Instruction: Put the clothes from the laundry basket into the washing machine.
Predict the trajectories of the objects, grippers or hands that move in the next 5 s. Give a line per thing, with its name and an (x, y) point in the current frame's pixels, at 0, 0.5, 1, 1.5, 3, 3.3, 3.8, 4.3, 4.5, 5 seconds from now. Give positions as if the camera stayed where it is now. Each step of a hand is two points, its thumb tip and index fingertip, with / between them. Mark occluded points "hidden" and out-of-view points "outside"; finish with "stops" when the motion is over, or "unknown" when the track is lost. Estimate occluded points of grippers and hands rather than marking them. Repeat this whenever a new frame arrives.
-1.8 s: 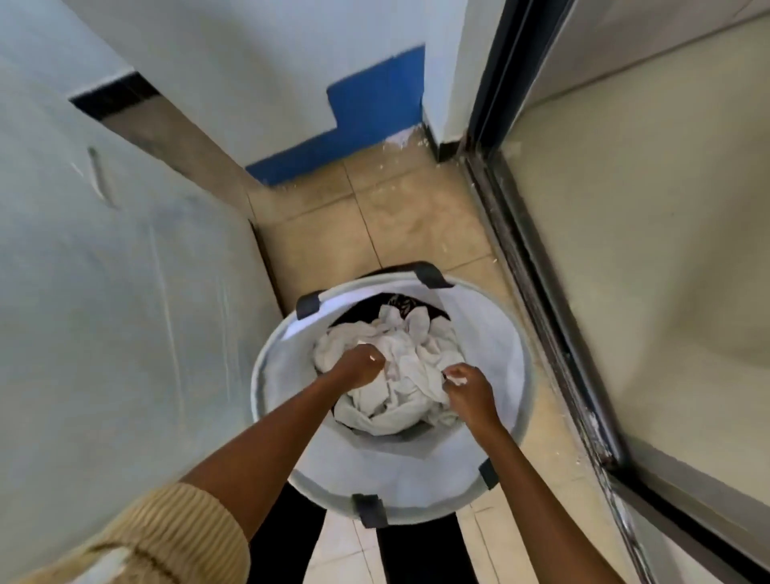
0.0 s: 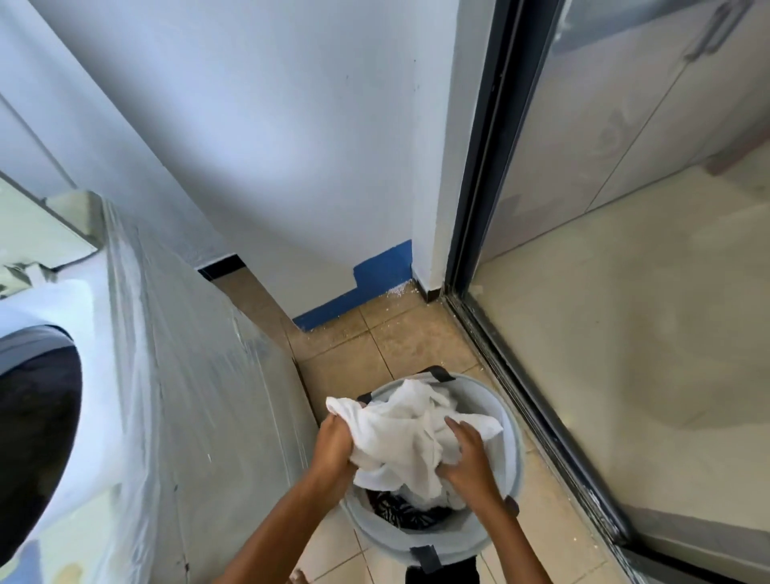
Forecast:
white T-shirt: (403, 440) (316, 359) (33, 324) outside outside outside outside (3, 509) stops
left hand: (363, 406)/(376, 416) (113, 366)/(124, 355) unknown

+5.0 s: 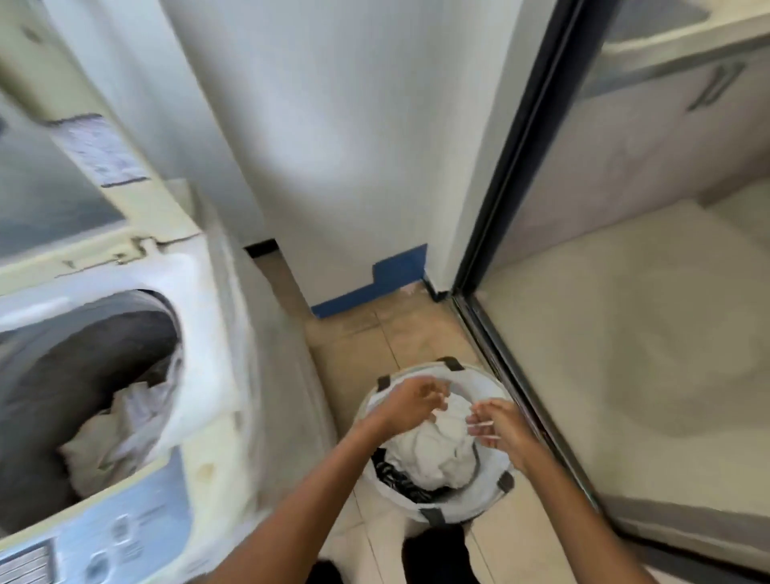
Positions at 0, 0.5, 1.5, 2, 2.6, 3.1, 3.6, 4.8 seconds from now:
white T-shirt: (433, 448) (442, 426) (419, 416) (324, 346) (77, 398) (43, 409) outside outside
left hand: (435, 398)/(449, 399) (427, 440)/(431, 442) (402, 395)/(411, 392) (265, 263)/(280, 261) outside outside outside unknown
right hand: (480, 413)/(471, 414) (468, 425)/(466, 420) (461, 408)/(448, 391) (404, 357)/(404, 336) (136, 422)/(141, 408) outside outside outside

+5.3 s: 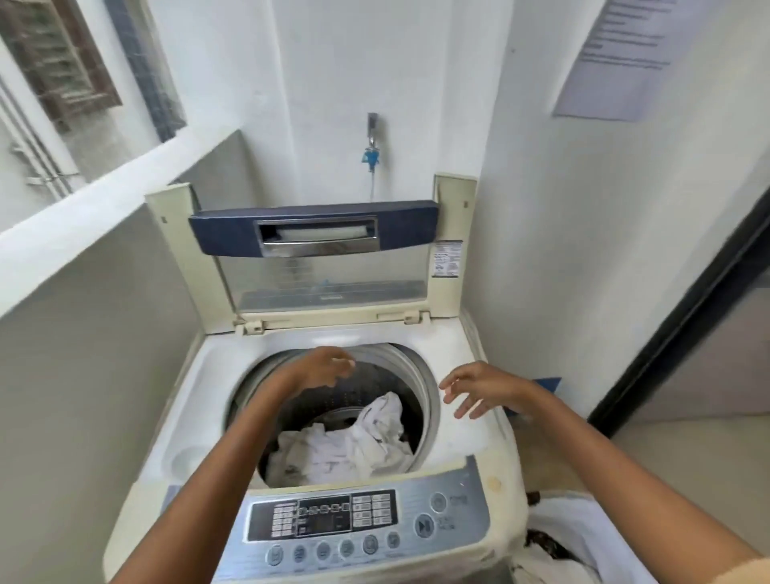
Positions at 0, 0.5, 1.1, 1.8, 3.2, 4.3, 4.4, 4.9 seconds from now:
white T-shirt: (547, 568) (547, 568) (563, 578) (561, 543) (372, 333) (353, 365) (347, 362) (351, 344)
left hand: (349, 366)/(355, 372) (650, 456)/(652, 463) outside (564, 521)/(566, 561) (361, 339)/(372, 311) (289, 332)/(277, 323) (284, 330)/(273, 319) (261, 294)/(244, 274)
right hand: (448, 389)/(441, 392) (654, 464)/(648, 461) outside (583, 551)/(582, 547) (467, 362)/(450, 336) (364, 252)/(365, 253) (360, 268)/(368, 260) (411, 269)/(424, 261)

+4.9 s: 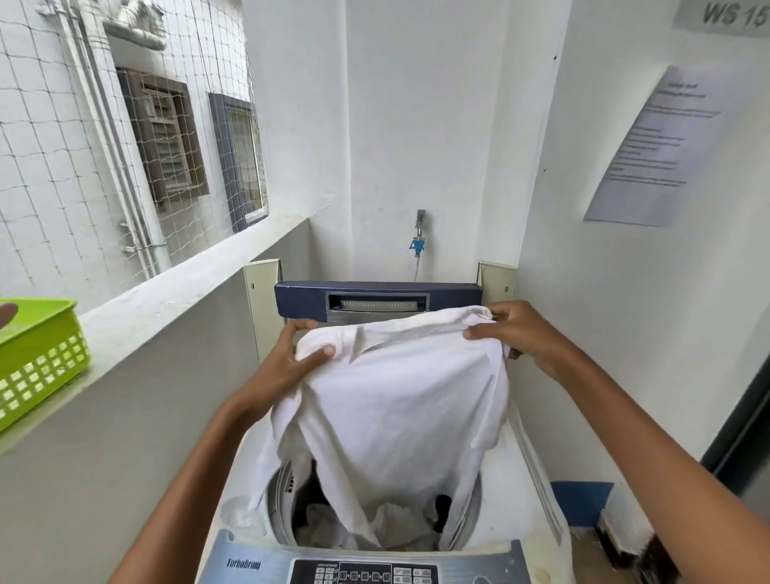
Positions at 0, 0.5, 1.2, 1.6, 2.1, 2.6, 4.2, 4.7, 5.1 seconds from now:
white T-shirt: (395, 409) (392, 411) (390, 504) stops
black and white leaf-print garment: outside outside outside outside outside outside (698, 535) (657, 371) (491, 293)
left hand: (338, 349)/(323, 332) (255, 325)/(261, 339) (378, 422)/(382, 416) (546, 438)/(556, 444) outside outside (658, 483)/(625, 478) (547, 423)/(528, 353) (412, 295)/(424, 295)
right hand: (462, 338)/(473, 333) (538, 304)/(565, 326) (457, 465)/(449, 446) (579, 438)/(568, 433) outside outside (688, 583)/(688, 566) (709, 330)/(665, 322) (558, 197)/(501, 208)

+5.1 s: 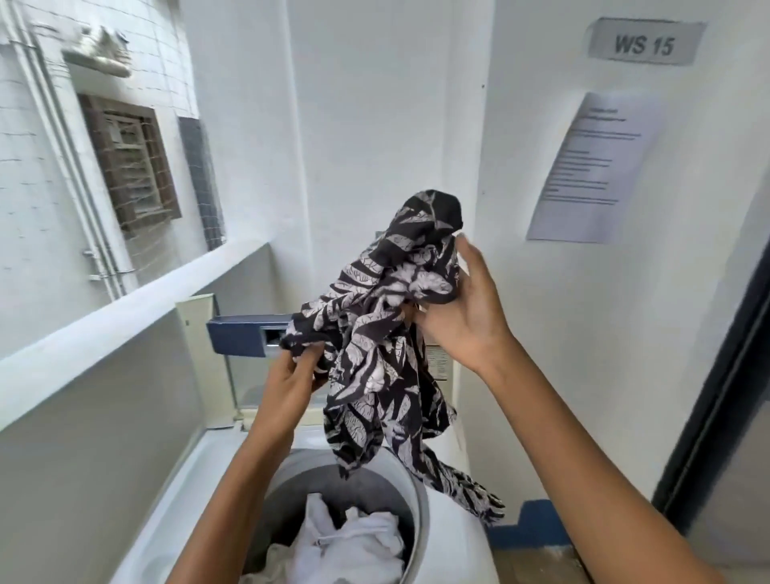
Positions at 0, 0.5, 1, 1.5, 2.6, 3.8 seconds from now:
black and white leaf-print garment: (383, 337) (326, 454) (334, 453) (327, 429) (253, 498) (359, 545)
left hand: (317, 337)/(329, 336) (225, 334)/(247, 356) (238, 411)/(207, 380) (344, 508)/(339, 506) (283, 371)/(270, 318) (542, 490)/(555, 492)
right hand: (444, 237)/(403, 245) (391, 349)/(385, 332) (364, 325)/(355, 323) (317, 262)/(344, 224) (283, 357)/(275, 368) (585, 527)/(573, 520)

